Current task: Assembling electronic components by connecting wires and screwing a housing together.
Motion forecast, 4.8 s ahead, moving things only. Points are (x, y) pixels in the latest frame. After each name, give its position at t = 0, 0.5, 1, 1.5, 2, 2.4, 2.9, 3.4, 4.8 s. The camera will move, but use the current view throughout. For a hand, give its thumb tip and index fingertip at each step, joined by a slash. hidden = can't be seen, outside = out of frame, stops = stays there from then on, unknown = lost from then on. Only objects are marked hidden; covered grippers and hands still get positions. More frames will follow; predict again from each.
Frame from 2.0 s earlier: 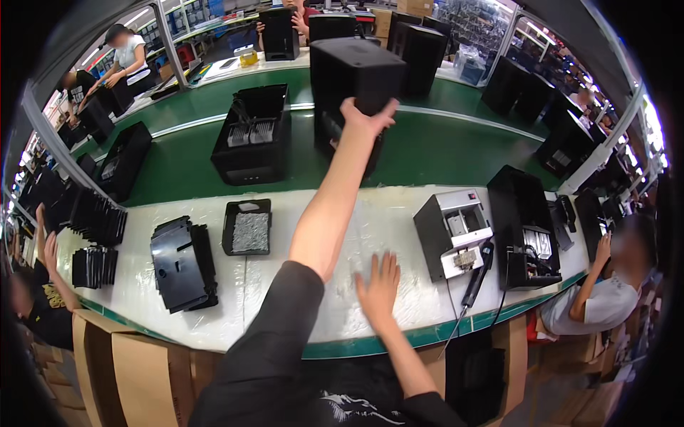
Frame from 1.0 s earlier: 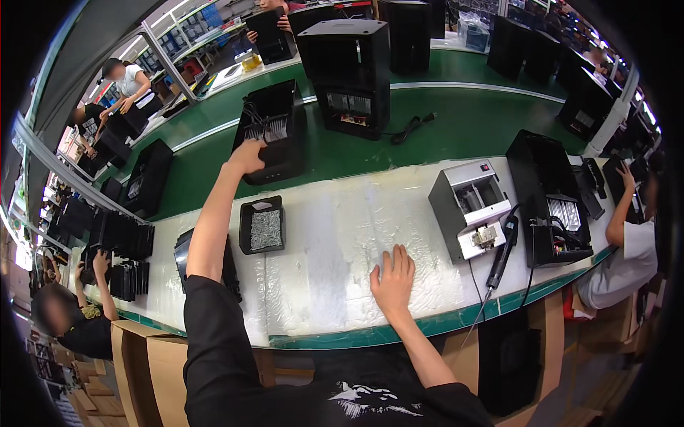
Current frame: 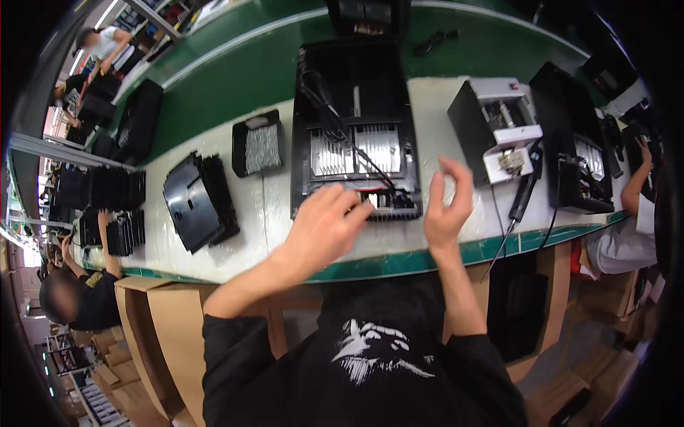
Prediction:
black housing with heat sinks: (354, 133) (364, 172) (363, 175) (367, 178) (365, 180) (366, 181) (366, 187) (365, 192) (375, 192)
bundled black power cord: (324, 107) (333, 117) (501, 264) (502, 259) (475, 288) hidden hidden hidden hidden
left hand: (359, 222)/(367, 209) (366, 257)/(367, 242) (392, 255)/(395, 230) (415, 260)/(431, 240) (408, 253)/(416, 244) (406, 266)/(417, 254) (397, 263)/(401, 256) (406, 263)/(409, 257) (212, 207)/(170, 206)
right hand: (436, 175)/(441, 162) (338, 150)/(346, 128) (508, 272)/(522, 257) (513, 266)/(544, 238) (484, 291)/(492, 276) (450, 262)/(461, 249) (420, 265)/(433, 288) (425, 270)/(436, 284) (447, 220)/(450, 200)

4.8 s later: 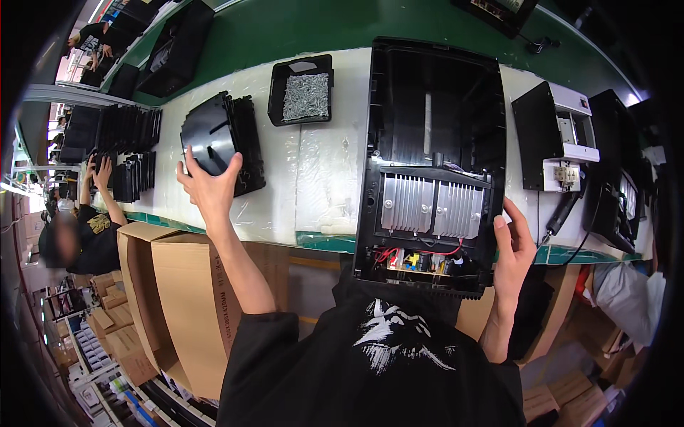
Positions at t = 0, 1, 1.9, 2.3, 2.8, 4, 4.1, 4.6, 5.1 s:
black housing with heat sinks: (432, 171) (454, 163) stops
black plastic divider panel: (212, 139) (446, 132) (442, 145) (447, 151) (447, 154) (447, 124) stops
black electric screwdriver: (562, 211) (562, 211) (562, 211) (562, 211) (565, 203) (614, 348) (612, 350) (607, 357) (605, 364)
left hand: (238, 155)/(188, 149) (358, 123)/(359, 104) (389, 140)/(406, 113) (411, 145)/(429, 137) (409, 146)/(425, 140) (314, 116)/(327, 96) (289, 106)/(309, 88) (302, 109)/(307, 100) (308, 98)/(306, 95)
right hand: (499, 220)/(505, 199) (481, 155)/(505, 146) (476, 160)/(502, 134) (475, 158)/(486, 134) (557, 200)/(576, 208) unknown

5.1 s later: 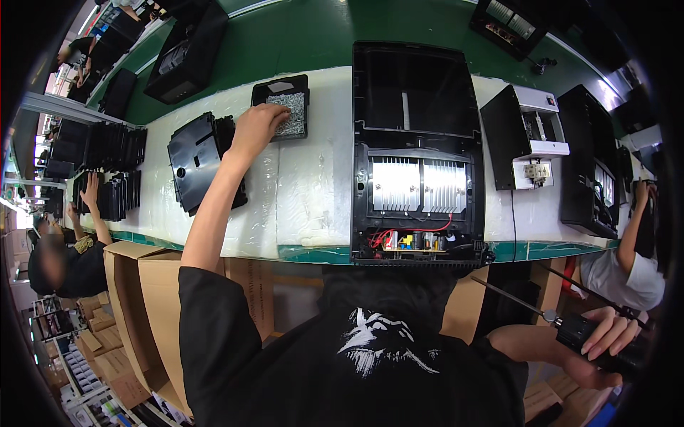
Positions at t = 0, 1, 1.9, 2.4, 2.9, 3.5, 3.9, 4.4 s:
black electric screwdriver: (598, 342) (598, 356) (595, 367) (582, 367) (573, 348) (556, 320) (543, 317) (547, 317)
pinch of small silver screws: (286, 114) (347, 143) (438, 242) (438, 241) (429, 223) (424, 218) (425, 221) (422, 214)
left hand: (286, 117)/(285, 113) (345, 148)/(348, 139) (427, 246)/(441, 232) (429, 245)/(441, 235) (421, 232)/(428, 219) (409, 222)/(419, 213) (415, 226)/(419, 215) (411, 218)/(417, 208)

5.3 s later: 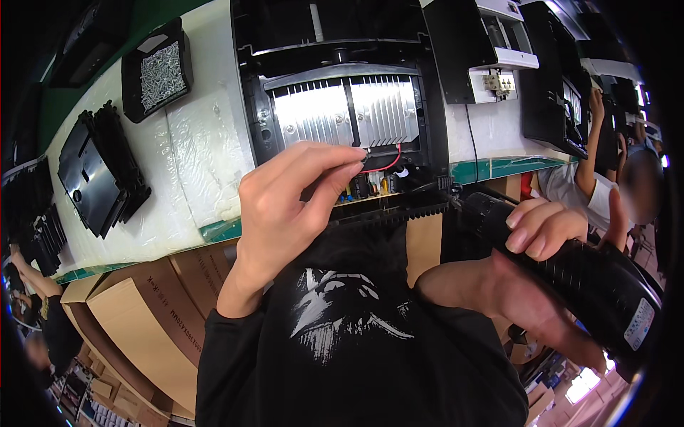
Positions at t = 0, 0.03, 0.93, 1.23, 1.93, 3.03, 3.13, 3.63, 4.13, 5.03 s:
black electric screwdriver: (561, 267) (560, 267) (545, 281) (546, 269) (596, 332) (569, 340) (566, 341) (459, 341) (378, 325) (329, 329)
pinch of small silver screws: (366, 155) (365, 155) (367, 156) (366, 156) (359, 201) (355, 217) (336, 209) (263, 181) (280, 166) (299, 167)
left hand: (351, 164)/(355, 153) (350, 163)/(355, 153) (350, 165)/(356, 152) (349, 165)/(357, 151) (362, 205)/(359, 184) (337, 232)/(353, 214) (317, 260)/(326, 247) (256, 187)/(248, 176) (279, 175)/(266, 164) (310, 177)/(281, 170)
right hand: (569, 386)/(618, 182) (568, 389)/(618, 181) (534, 390)/(594, 253) (539, 384)/(593, 240) (590, 391)/(597, 368) unknown

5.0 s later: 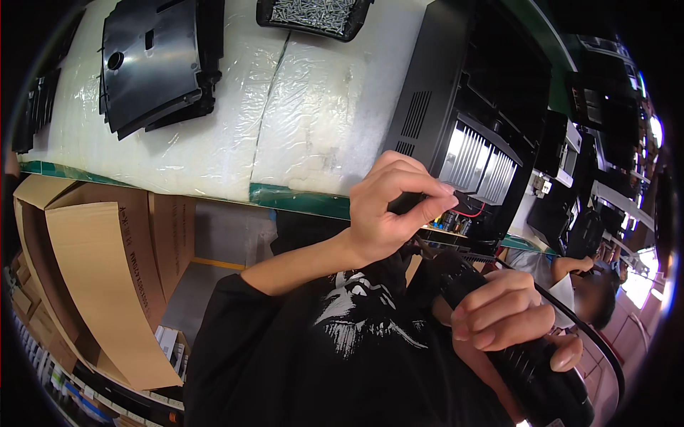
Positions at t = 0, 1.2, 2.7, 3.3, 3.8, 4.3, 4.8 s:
black electric screwdriver: (502, 326) (563, 360) (629, 251) (621, 196) (613, 186) (605, 182) (633, 213)
pinch of small silver screws: (454, 194) (471, 220) (480, 225) (472, 231) (468, 232) (466, 234) (461, 218)
left hand: (450, 204)/(444, 189) (456, 221)/(474, 215) (461, 224)/(480, 221) (454, 235)/(475, 227) (451, 238)/(471, 229) (450, 242)/(471, 231) (446, 211)/(466, 209)
right hand: (538, 393)/(525, 346) (559, 401)/(566, 385) unknown

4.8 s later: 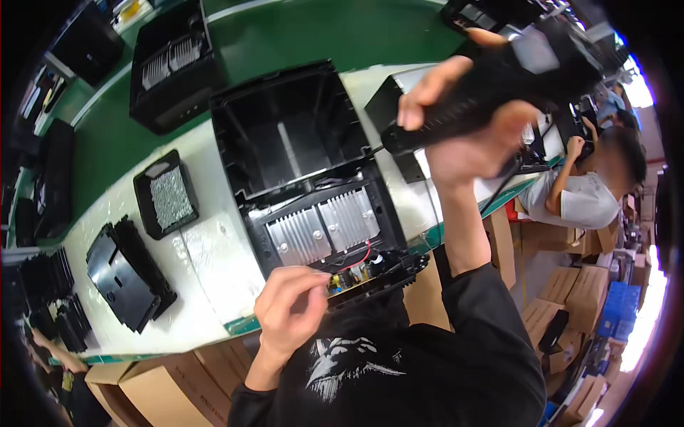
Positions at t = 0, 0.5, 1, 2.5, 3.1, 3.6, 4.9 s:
black housing with heat sinks: (308, 187) (308, 187) (308, 187) (307, 248) (311, 263) (309, 264) (306, 258)
black plastic divider panel: (306, 178) (306, 178) (306, 178) (317, 238) (322, 249) (320, 248) (320, 242)
black electric screwdriver: (492, 88) (571, 302) (568, 305) (540, 150) (281, 183) (273, 171) (556, 212)
pinch of small silver screws: (328, 281) (306, 280) (331, 293) hidden hidden hidden hidden
left hand: (315, 283)/(318, 276) (302, 286)/(285, 280) (321, 296)/(314, 288) (228, 297)/(240, 235) (224, 300)/(243, 238) (226, 297)/(246, 237) (207, 268)/(247, 213)
right hand: (554, 130)/(450, 54) (612, 330)/(632, 259) (613, 328)/(626, 264) unknown

